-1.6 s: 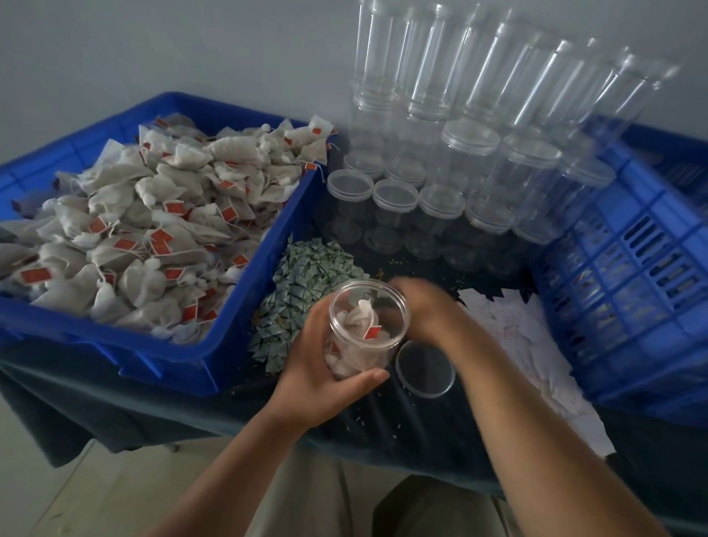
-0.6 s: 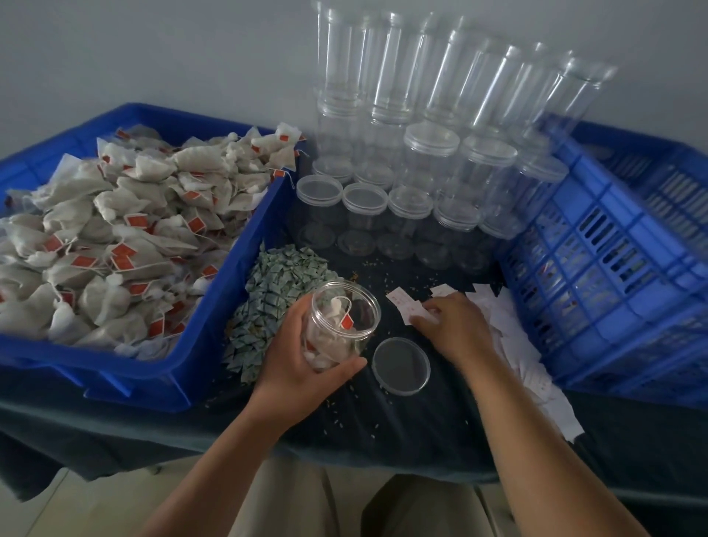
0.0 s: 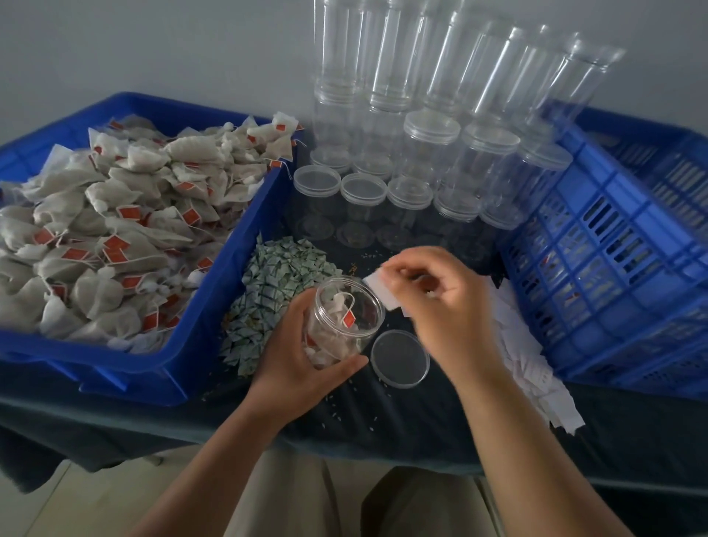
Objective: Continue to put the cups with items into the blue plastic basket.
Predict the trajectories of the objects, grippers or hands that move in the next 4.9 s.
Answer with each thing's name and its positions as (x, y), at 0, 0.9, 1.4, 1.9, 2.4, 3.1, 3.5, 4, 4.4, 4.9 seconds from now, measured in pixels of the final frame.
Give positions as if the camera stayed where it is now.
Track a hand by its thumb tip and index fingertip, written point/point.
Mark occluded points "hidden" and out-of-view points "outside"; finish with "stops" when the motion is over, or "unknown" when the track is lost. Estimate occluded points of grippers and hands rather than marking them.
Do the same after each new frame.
clear plastic jar: (342, 323) (341, 325) (353, 331) (357, 339) (359, 340) (359, 344) (357, 358) (363, 349) (529, 268) outside
clear round lid: (399, 358) (434, 331) (367, 317) (379, 327) (378, 331) (379, 333) (379, 344) (384, 341) (609, 255) outside
white paper slip: (383, 288) (322, 343) (334, 347) (339, 351) (344, 355) (347, 360) (350, 372) (357, 358) (533, 292) outside
left hand: (366, 361)/(330, 287) (364, 368)/(329, 292) (376, 375)/(345, 298) (376, 383)/(349, 303) (377, 383)/(353, 305) (380, 377)/(358, 306) (379, 393)/(364, 325) (384, 382)/(368, 311) (523, 304)/(500, 233) outside
right hand: (385, 271)/(383, 268) (454, 314)/(425, 308) (400, 285)/(388, 268) (356, 364)/(352, 274) (367, 346)/(369, 281) (362, 379)/(356, 294) (357, 379)/(342, 312) (348, 366)/(352, 300) (529, 284)/(566, 204) outside

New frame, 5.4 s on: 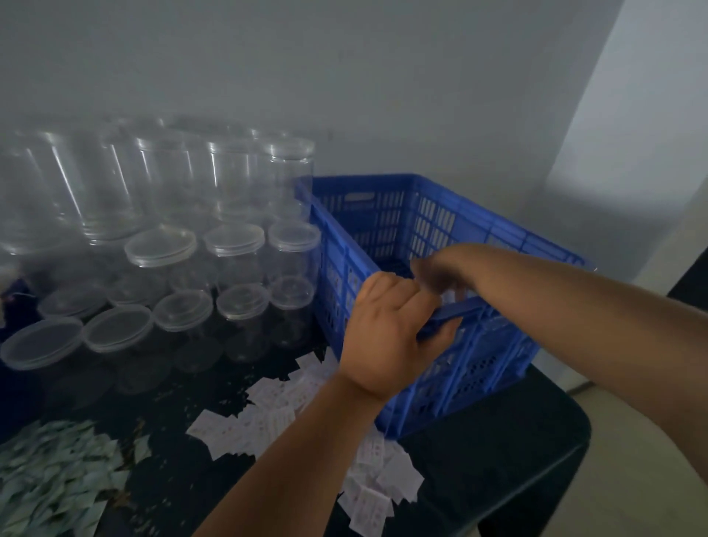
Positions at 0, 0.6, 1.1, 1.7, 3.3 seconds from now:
clear plastic jar: (171, 275) (171, 275) (171, 275) (162, 280) (163, 482)
clear round lid: (160, 246) (160, 246) (160, 246) (152, 250) (169, 469)
left hand: (444, 308)/(424, 310) (446, 314)/(430, 312) (198, 446)/(164, 510) (161, 481)/(133, 533) (187, 529)/(140, 460)
right hand: (417, 302)/(422, 282) (338, 239)/(341, 242) (232, 334)/(253, 343) (119, 279)/(155, 236) (115, 524)/(143, 413)

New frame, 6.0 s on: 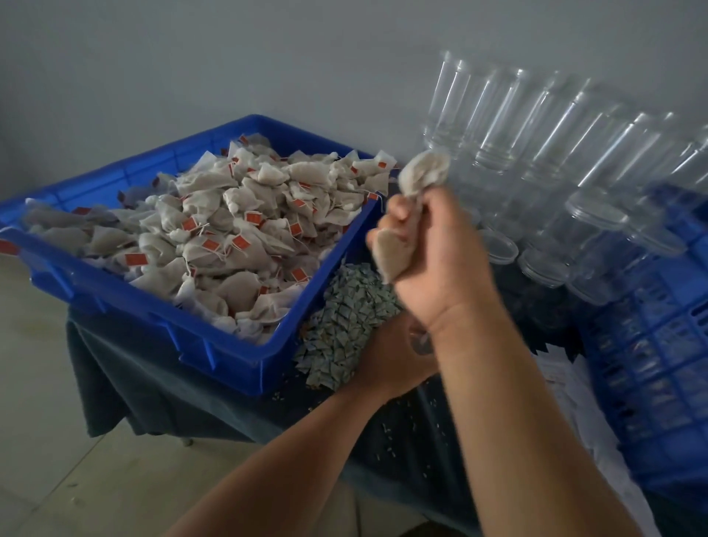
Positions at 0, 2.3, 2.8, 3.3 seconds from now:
clear plastic jar: (421, 335) hidden (451, 322) (426, 331)
handful of white tea bags: (407, 213) hidden (440, 332) (424, 331)
handful of white tea bags: hidden (219, 301) (258, 272) (426, 203)
right hand: (406, 197)/(404, 190) (230, 311)/(227, 298) (273, 259)/(273, 261) (451, 160)/(424, 178)

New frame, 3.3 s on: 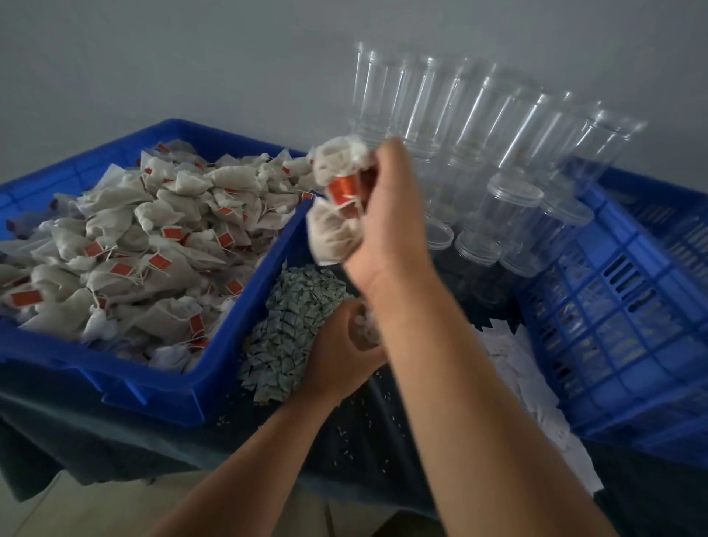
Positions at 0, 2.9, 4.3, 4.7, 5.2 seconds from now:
clear plastic jar: (371, 324) (373, 322) (387, 310) (381, 317) (361, 297)
pair of white tea bags: hidden (290, 216) (418, 258) (381, 304) (357, 291)
left hand: (395, 340)/(378, 314) (396, 337)/(376, 307) (406, 340)/(375, 312) (408, 341)/(376, 316) (386, 318)/(353, 292)
right hand: (356, 153)/(330, 174) (289, 213)/(298, 201) (423, 242)/(423, 248) (368, 272)/(398, 312) (462, 221)/(438, 244)

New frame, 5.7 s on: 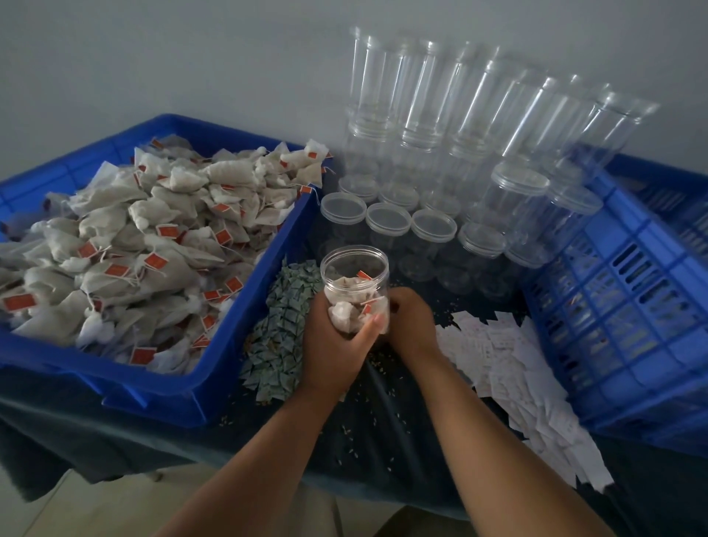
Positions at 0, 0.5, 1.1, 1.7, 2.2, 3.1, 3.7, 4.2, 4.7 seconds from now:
clear plastic jar: (355, 291) (381, 305) (387, 307) (389, 307) (389, 307) (391, 310) (399, 316) (414, 346) (420, 351)
clear round lid: (454, 373) (454, 373) (454, 373) (454, 373) (454, 373) (445, 374) (487, 338) (461, 348) (452, 349)
white paper slip: hidden hidden hidden (480, 336) (495, 329) hidden hidden hidden hidden
left hand: (379, 312)/(352, 286) (405, 336)/(372, 302) (407, 336)/(378, 307) (407, 336)/(379, 309) (407, 338)/(378, 310) (409, 340)/(381, 307) (416, 350)/(386, 310) (429, 385)/(406, 326) (429, 389)/(403, 325)
right hand: (371, 305)/(368, 314) (395, 280)/(392, 276) (461, 331)/(458, 332) (464, 340)/(475, 338) (499, 323)/(505, 301) (425, 381)/(431, 353) (471, 351)/(495, 303) (444, 378)/(432, 305) (435, 330)/(454, 328)

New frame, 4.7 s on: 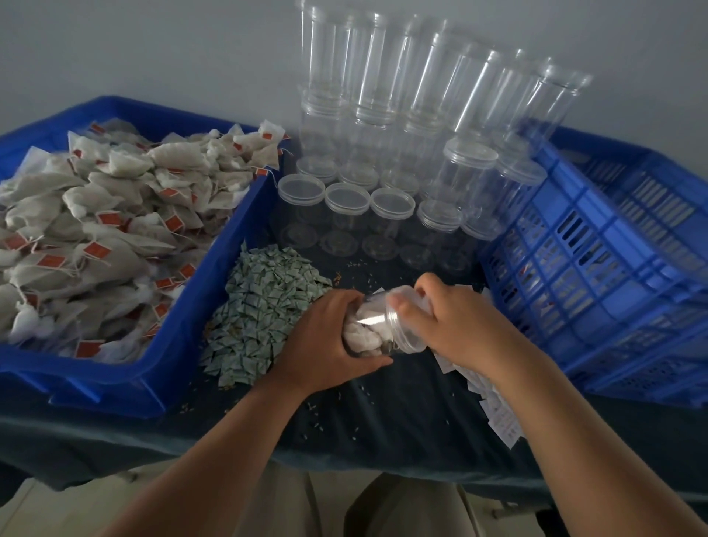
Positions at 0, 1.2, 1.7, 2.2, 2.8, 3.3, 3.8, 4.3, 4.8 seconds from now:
clear plastic jar: (381, 324) (384, 332) (380, 338) (480, 296) outside hidden hidden hidden hidden
clear round lid: (408, 319) (413, 326) (405, 331) (525, 294) outside hidden hidden hidden hidden
left hand: (391, 360)/(365, 301) (400, 368)/(381, 315) (394, 374)/(378, 319) (446, 280)/(440, 248) (688, 298)/(674, 273) (680, 291)/(666, 278) (678, 294)/(667, 277) (472, 283)/(454, 297) (377, 317)/(364, 331)
right hand: (391, 301)/(412, 301) (396, 365)/(397, 282) (387, 342)/(388, 295) (482, 317)/(509, 245) (689, 236)/outside (700, 300)/outside (662, 269)/(677, 277) (553, 260)/(583, 295) (453, 171)/(486, 135)

